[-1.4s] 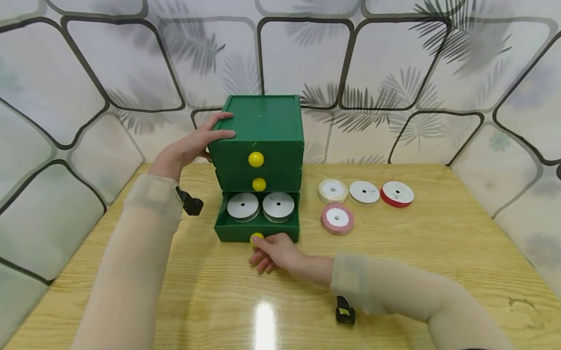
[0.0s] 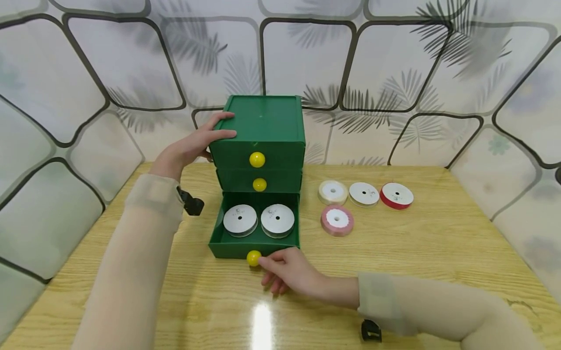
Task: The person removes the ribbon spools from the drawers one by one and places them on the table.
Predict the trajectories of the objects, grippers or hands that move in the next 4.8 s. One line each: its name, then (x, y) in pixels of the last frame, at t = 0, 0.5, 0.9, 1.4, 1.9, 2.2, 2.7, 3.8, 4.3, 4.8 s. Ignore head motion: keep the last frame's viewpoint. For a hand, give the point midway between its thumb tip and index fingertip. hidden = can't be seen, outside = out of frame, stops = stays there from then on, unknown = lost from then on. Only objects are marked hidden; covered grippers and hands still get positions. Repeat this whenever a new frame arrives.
white ribbon spool: (240, 220) (240, 220) (240, 220) (240, 220) (240, 220) (240, 219) (238, 224) (243, 219) (270, 212) (309, 208)
right hand: (258, 264) (266, 231) (260, 210) (237, 220) (234, 218) (236, 217) (236, 222) (242, 218) (268, 212) (307, 209)

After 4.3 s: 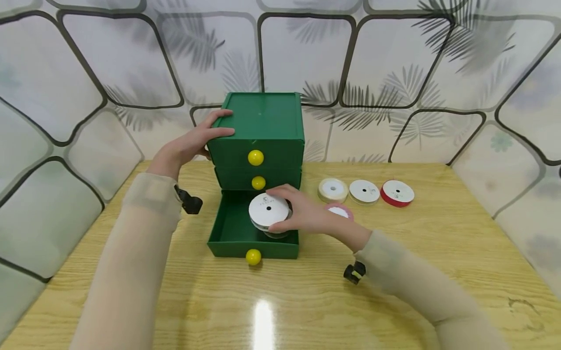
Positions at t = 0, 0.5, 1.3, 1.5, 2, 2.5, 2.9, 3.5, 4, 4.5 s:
white ribbon spool: (269, 211) (308, 207) (362, 208) (371, 210) (378, 216) (374, 217) stops
right hand: (267, 211) (306, 207) (361, 209) (370, 210) (376, 214) (372, 217) (372, 217) (351, 201) (309, 210) (282, 213)

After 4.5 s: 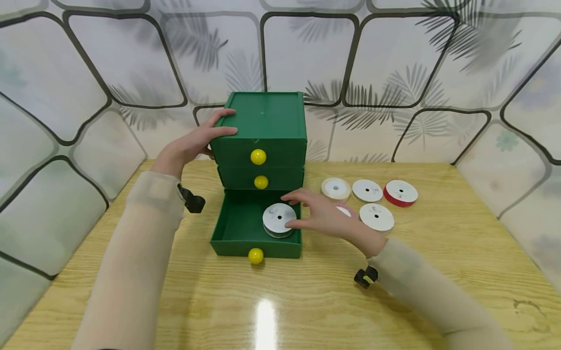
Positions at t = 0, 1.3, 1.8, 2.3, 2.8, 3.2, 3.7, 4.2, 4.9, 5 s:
white spool with pale gold ribbon: (280, 219) (267, 221) (256, 221) (256, 221) (256, 221) (256, 222) (253, 219) (254, 216) (284, 210) (292, 209)
right hand: (285, 212) (261, 223) (252, 226) (252, 214) (254, 219) (256, 221) (252, 218) (253, 216) (281, 210) (289, 209)

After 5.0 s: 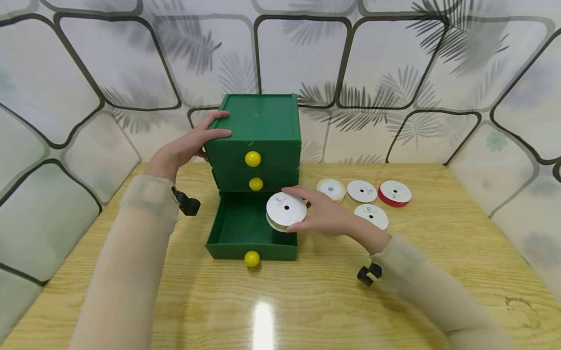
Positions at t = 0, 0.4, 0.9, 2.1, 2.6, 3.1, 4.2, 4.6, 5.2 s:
white spool with pale gold ribbon: (287, 210) (315, 211) (356, 209) (412, 218) stops
right hand: (284, 210) (313, 210) (354, 210) (409, 217) (405, 218) (404, 210) (307, 256) (278, 273) (257, 271)

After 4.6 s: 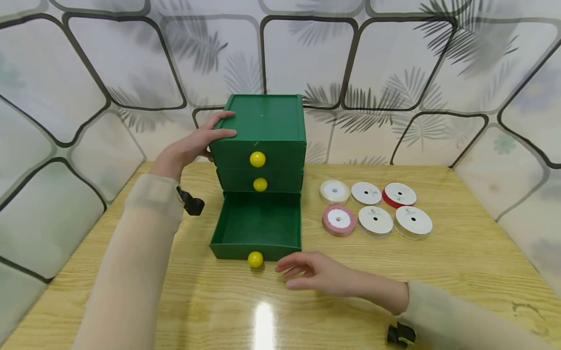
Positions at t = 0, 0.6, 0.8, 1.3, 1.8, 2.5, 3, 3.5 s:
green plastic drawer with yellow knob: (258, 230) (258, 230) (258, 230) (258, 230) (259, 222) (262, 207) (262, 202) (262, 202)
right hand: (282, 274) (261, 271) (255, 270) (251, 264) (254, 249) (259, 219) (260, 211) (263, 211)

